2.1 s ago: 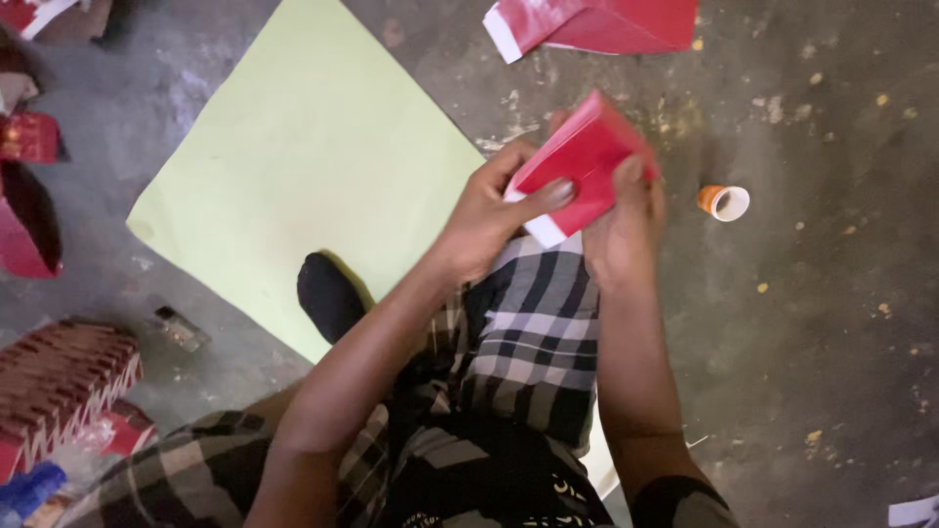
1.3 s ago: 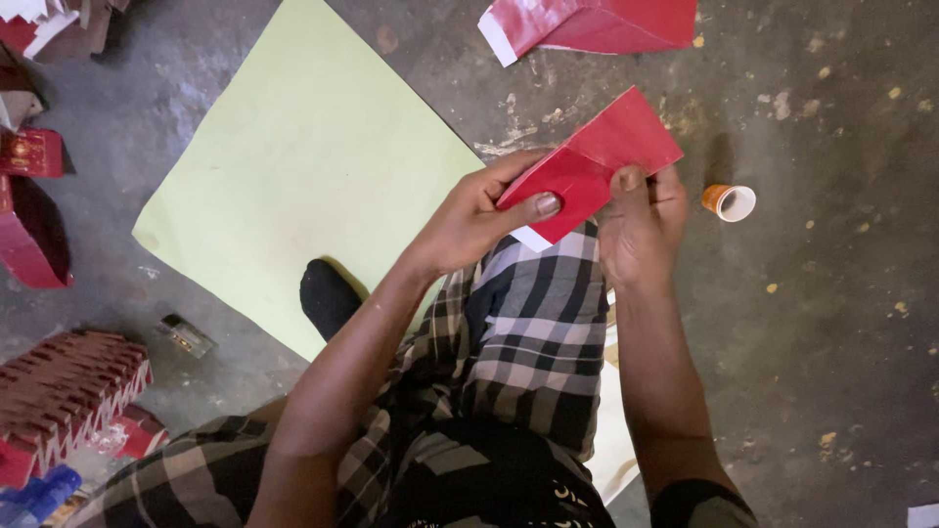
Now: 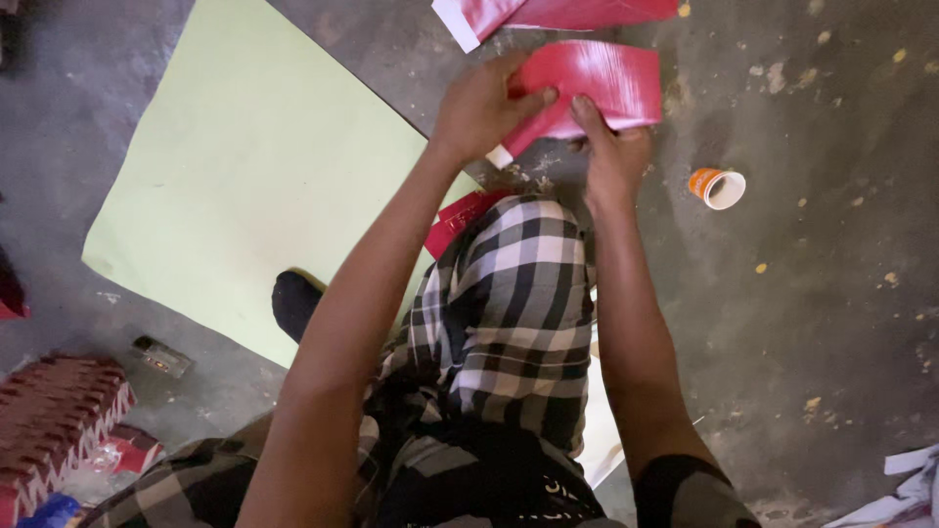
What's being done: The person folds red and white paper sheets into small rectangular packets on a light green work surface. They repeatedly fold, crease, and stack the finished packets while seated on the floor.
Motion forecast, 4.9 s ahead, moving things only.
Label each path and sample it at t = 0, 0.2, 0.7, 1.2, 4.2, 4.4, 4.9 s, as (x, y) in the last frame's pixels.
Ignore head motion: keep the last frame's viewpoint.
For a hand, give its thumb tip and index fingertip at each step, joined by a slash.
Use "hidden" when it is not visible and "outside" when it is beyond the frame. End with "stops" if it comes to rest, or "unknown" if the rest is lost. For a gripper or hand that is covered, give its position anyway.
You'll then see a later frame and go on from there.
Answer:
large red folded paper with white tab: (584, 91) (592, 72) (590, 66) (587, 64) (556, 44) stops
stack of red and white packet blanks: hidden hidden hidden hidden outside (232, 78) (261, 221)
left hand: (557, 97)/(541, 45) (555, 92)/(551, 38) (537, 94)/(570, 43) (531, 86)/(565, 36) outside (14, 198)/(59, 154) (222, 236)/(223, 220)
right hand: (577, 104)/(584, 94) (582, 76)/(599, 64) (575, 72)/(596, 60) (576, 67)/(601, 56) outside (273, 106)/(260, 43) (270, 220)/(266, 191)

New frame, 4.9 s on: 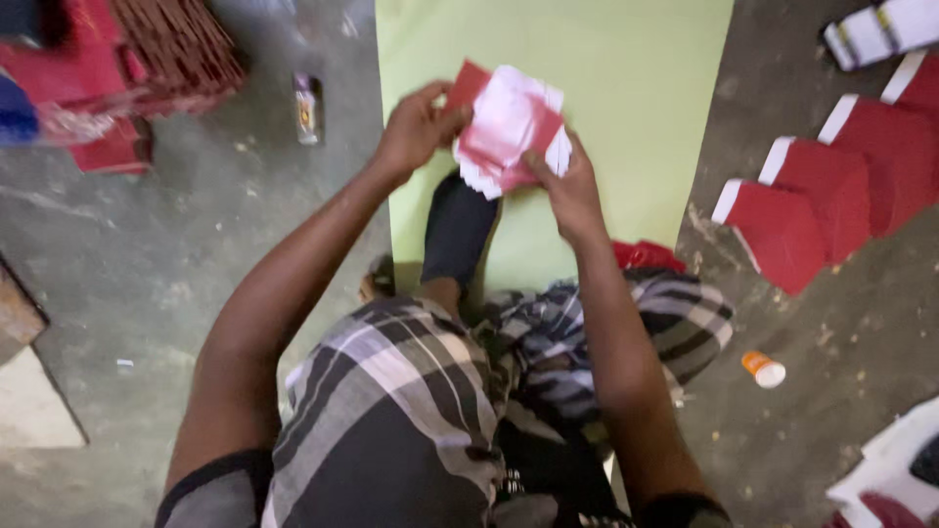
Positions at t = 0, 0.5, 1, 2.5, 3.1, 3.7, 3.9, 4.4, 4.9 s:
stack of red and white packet blanks: (511, 135) (509, 141) (558, 124) (496, 160) (493, 169) (495, 176) (498, 168) (500, 170) (554, 131)
single red and white packet blank: (469, 85) (500, 34) (462, 108) (422, 90) stops
left hand: (472, 111)/(474, 100) (441, 94)/(451, 81) (451, 185)/(445, 151) (486, 188)/(493, 154) (487, 184)/(489, 163) (482, 187)/(490, 160) (481, 184)/(489, 161) (488, 183)/(491, 162) (475, 114)/(468, 107)
right hand: (533, 145)/(538, 122) (537, 144)/(537, 134) (581, 139)/(578, 136) (509, 191)/(570, 144) (501, 190)/(546, 137) (502, 189)/(510, 162) (496, 182)/(507, 159) (505, 184)/(504, 164) (573, 143)/(580, 134)

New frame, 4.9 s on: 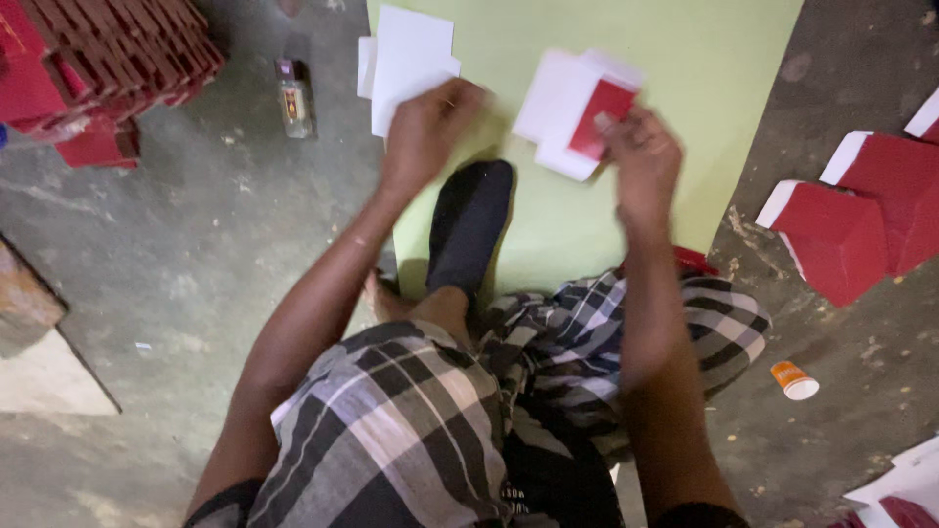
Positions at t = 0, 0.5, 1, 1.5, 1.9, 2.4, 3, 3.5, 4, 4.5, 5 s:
stack of red and white packet blanks: (580, 113) (669, 79) stops
single red and white packet blank: (411, 65) (415, 79) (497, 112) (484, 104) (494, 108) (497, 110) (490, 117) (490, 106) (492, 107) (492, 107) (501, 111)
left hand: (486, 94)/(479, 83) (395, 77)/(367, 58) (474, 116)/(447, 121) (509, 110)/(508, 95) (507, 132)/(523, 83) (508, 106)/(504, 28) (484, 78)/(476, 52) (493, 129)/(529, 86) (483, 135)/(521, 92) (488, 134)/(518, 97) (503, 128)/(524, 96)
right hand: (603, 123)/(612, 111) (677, 92)/(744, 61) (535, 126)/(536, 123) (530, 127)/(538, 118) (534, 125)/(548, 107) (528, 127)/(542, 105) (536, 117)/(544, 106) (532, 125)/(535, 106) (528, 130)/(535, 95) (528, 131)/(532, 87) (541, 169)/(531, 126)

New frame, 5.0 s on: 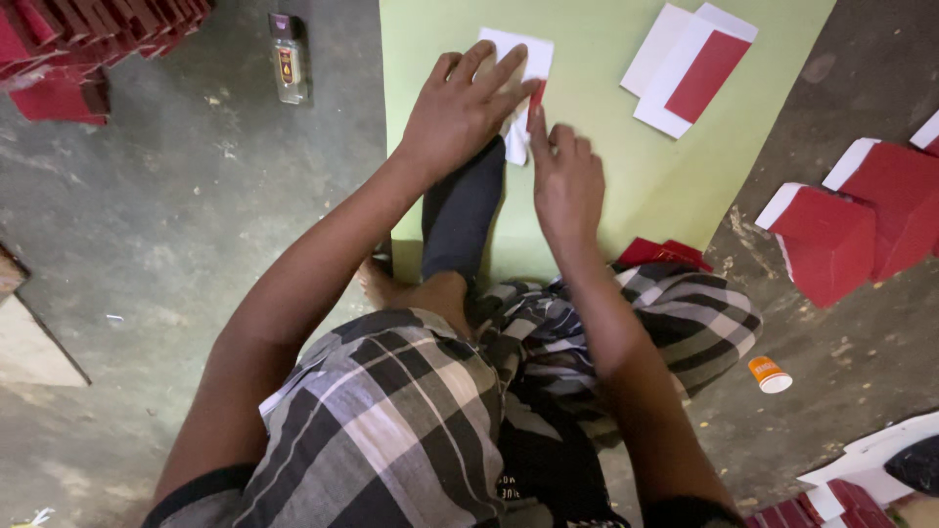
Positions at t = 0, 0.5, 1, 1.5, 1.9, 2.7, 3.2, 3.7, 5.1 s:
single red and white packet blank: (515, 91) (509, 92) (517, 94) (527, 71) (529, 73) (526, 90) (510, 86) stops
left hand: (509, 107)/(534, 74) (496, 95)/(479, 16) (482, 82)/(461, 87) (496, 54)/(488, 53) (491, 55)/(486, 55) (502, 116)/(507, 90) (521, 80)/(502, 87) stops
right hand: (545, 152)/(538, 106) (540, 106)/(545, 89) (531, 122)/(571, 54) (556, 102)/(598, 61) (565, 86)/(574, 68) (556, 102)/(567, 84) (530, 111)/(534, 68) (525, 107)/(529, 59) (527, 151)/(533, 113)

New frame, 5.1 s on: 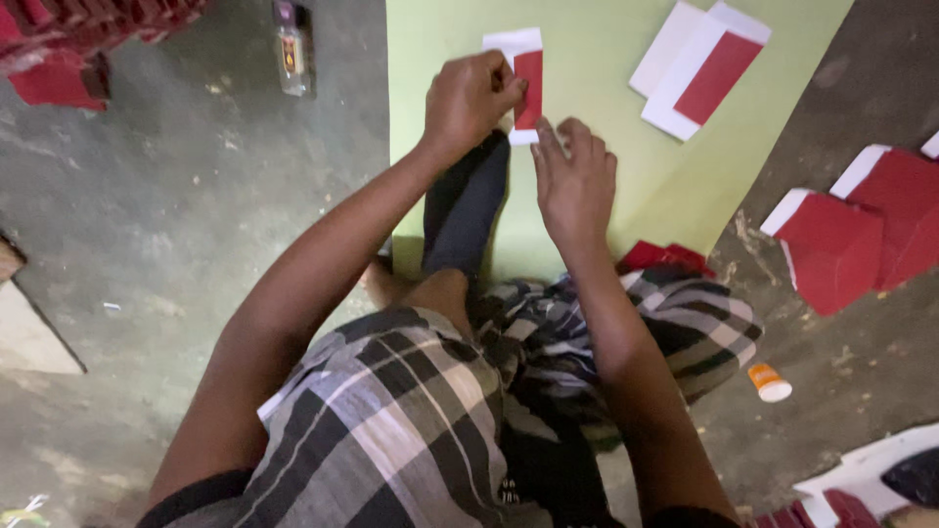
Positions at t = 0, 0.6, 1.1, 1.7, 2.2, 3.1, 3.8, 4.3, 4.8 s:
single red and white packet blank: (521, 85) (523, 80) (520, 101) (500, 85) (525, 104) (544, 118) (531, 118) stops
left hand: (526, 80)/(507, 88) (526, 83)/(514, 48) (525, 64)/(536, 44) (498, 19)/outside (532, 63)/(539, 64) (533, 122)/(532, 113) (536, 101)/(533, 121) (529, 125)/(502, 127) (529, 124)/(501, 123)
right hand: (534, 151)/(541, 114) (552, 177)/(540, 132) (550, 151)/(542, 126) (543, 150)/(541, 124) (556, 142)/(564, 118) (566, 126)/(587, 115) (557, 125)/(562, 106) (539, 141)/(550, 101) (539, 134)/(551, 87)

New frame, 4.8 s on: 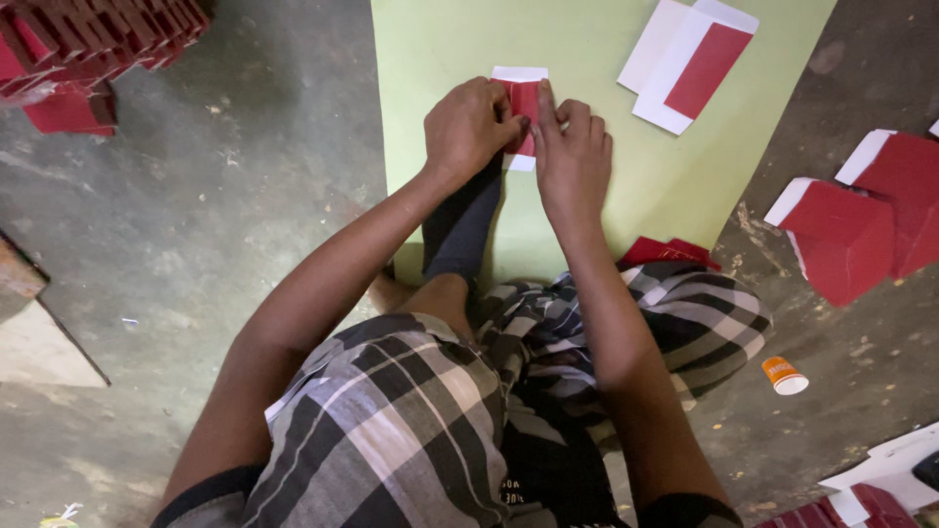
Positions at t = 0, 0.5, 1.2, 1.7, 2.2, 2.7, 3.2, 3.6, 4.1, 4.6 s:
stack of red and white packet blanks: (688, 65) (688, 65) (688, 65) (688, 65) (688, 65) (688, 65) (688, 65) (688, 65) (661, 78) (680, 61)
single red and white packet blank: (521, 116) (529, 126) (529, 119) (529, 119) (532, 121) (568, 118) (580, 127) (644, 101) (655, 81) hidden
left hand: (524, 122)/(496, 123) (522, 126)/(498, 127) (533, 126)/(504, 120) (530, 124)/(503, 125) (533, 129)/(508, 128) (551, 139)/(547, 122) (554, 141)/(558, 76) (619, 93)/(592, 91) (626, 85)/outside (647, 71)/outside
right hand: (535, 132)/(543, 84) (549, 197)/(540, 149) (539, 141)/(554, 90) (527, 209)/(529, 174) (542, 211)/(540, 161) (587, 133)/(570, 121) (603, 130)/(580, 139) (662, 119)/(687, 90) (675, 84)/(708, 67) (683, 92)/(696, 74)

